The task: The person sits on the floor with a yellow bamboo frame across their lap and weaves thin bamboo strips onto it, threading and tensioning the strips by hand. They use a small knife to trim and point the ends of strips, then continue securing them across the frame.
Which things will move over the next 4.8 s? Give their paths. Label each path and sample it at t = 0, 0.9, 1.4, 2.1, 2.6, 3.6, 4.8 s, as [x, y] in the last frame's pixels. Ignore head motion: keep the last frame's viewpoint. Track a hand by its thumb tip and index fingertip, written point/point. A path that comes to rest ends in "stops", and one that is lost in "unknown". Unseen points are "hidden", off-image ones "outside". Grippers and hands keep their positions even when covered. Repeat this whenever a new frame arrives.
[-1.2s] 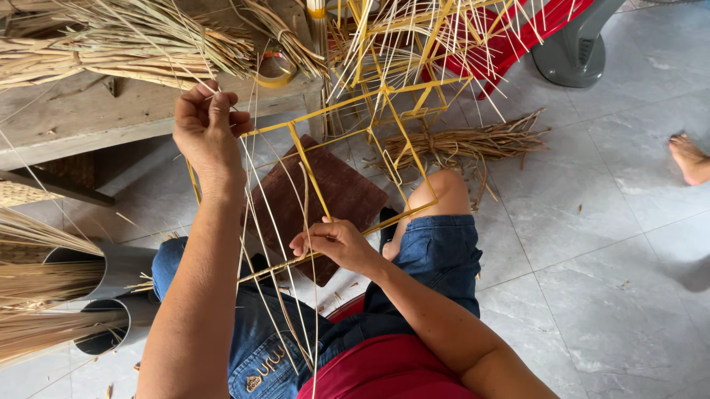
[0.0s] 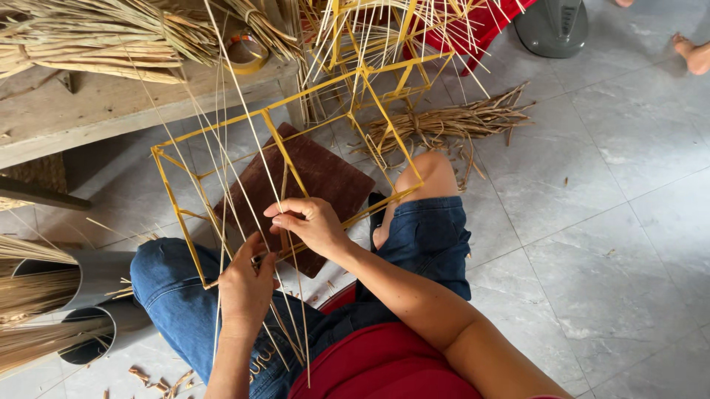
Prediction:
yellow rectangular frame: [294, 166] [298, 163] [288, 166] [292, 174] [302, 185] [298, 178] [296, 175]
long thin pale bamboo strip: [266, 172] [280, 154] [350, 163] [287, 198] [282, 224] [277, 213] [271, 212]
left hand: [272, 255]/[262, 237] [281, 246]/[284, 249] [285, 242]/[288, 246] [279, 241]/[281, 243] [281, 239]/[280, 240] [281, 243]/[292, 239] [290, 238]/[291, 244]
right hand: [274, 217]/[267, 212] [285, 199]/[276, 199] [376, 114]/[366, 105] [277, 157]/[269, 157] [298, 198]/[296, 201] [295, 259]/[285, 235] [314, 259]/[306, 234]

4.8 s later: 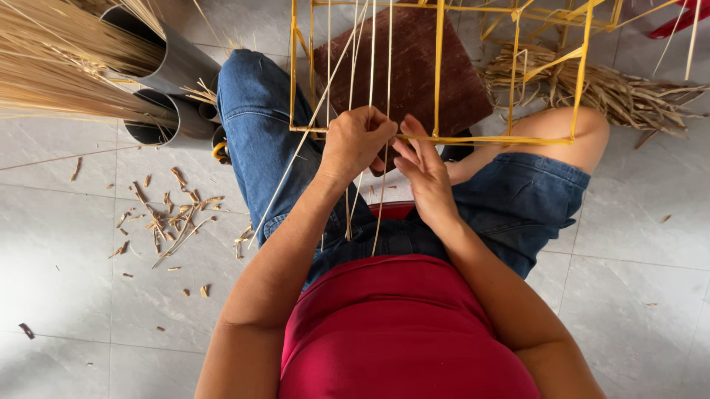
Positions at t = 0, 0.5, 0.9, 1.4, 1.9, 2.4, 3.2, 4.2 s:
yellow rectangular frame: [438, 53] [438, 51] [438, 52] [440, 56] [435, 47] [443, 38] stops
long thin pale bamboo strip: [389, 83] [386, 81] [392, 78] [392, 86] [406, 63] [404, 23] [390, 39] [390, 39]
short tan binding fiber: hidden [429, 182] [411, 101] [415, 154] [428, 136] [420, 56] [440, 77] [439, 72]
left hand: [393, 123]/[388, 131] [397, 133]/[391, 124] [397, 124]/[391, 126] [363, 124]/[360, 107] [399, 125]/[402, 126] [402, 119]/[403, 123] [285, 81]/[277, 60] outside
right hand: [401, 159]/[406, 129] [420, 134]/[405, 137] [407, 161]/[409, 127] [426, 163]/[418, 160] [433, 101]/[415, 102] [408, 132]/[410, 125] [413, 125]/[412, 129] [415, 127]/[414, 128]

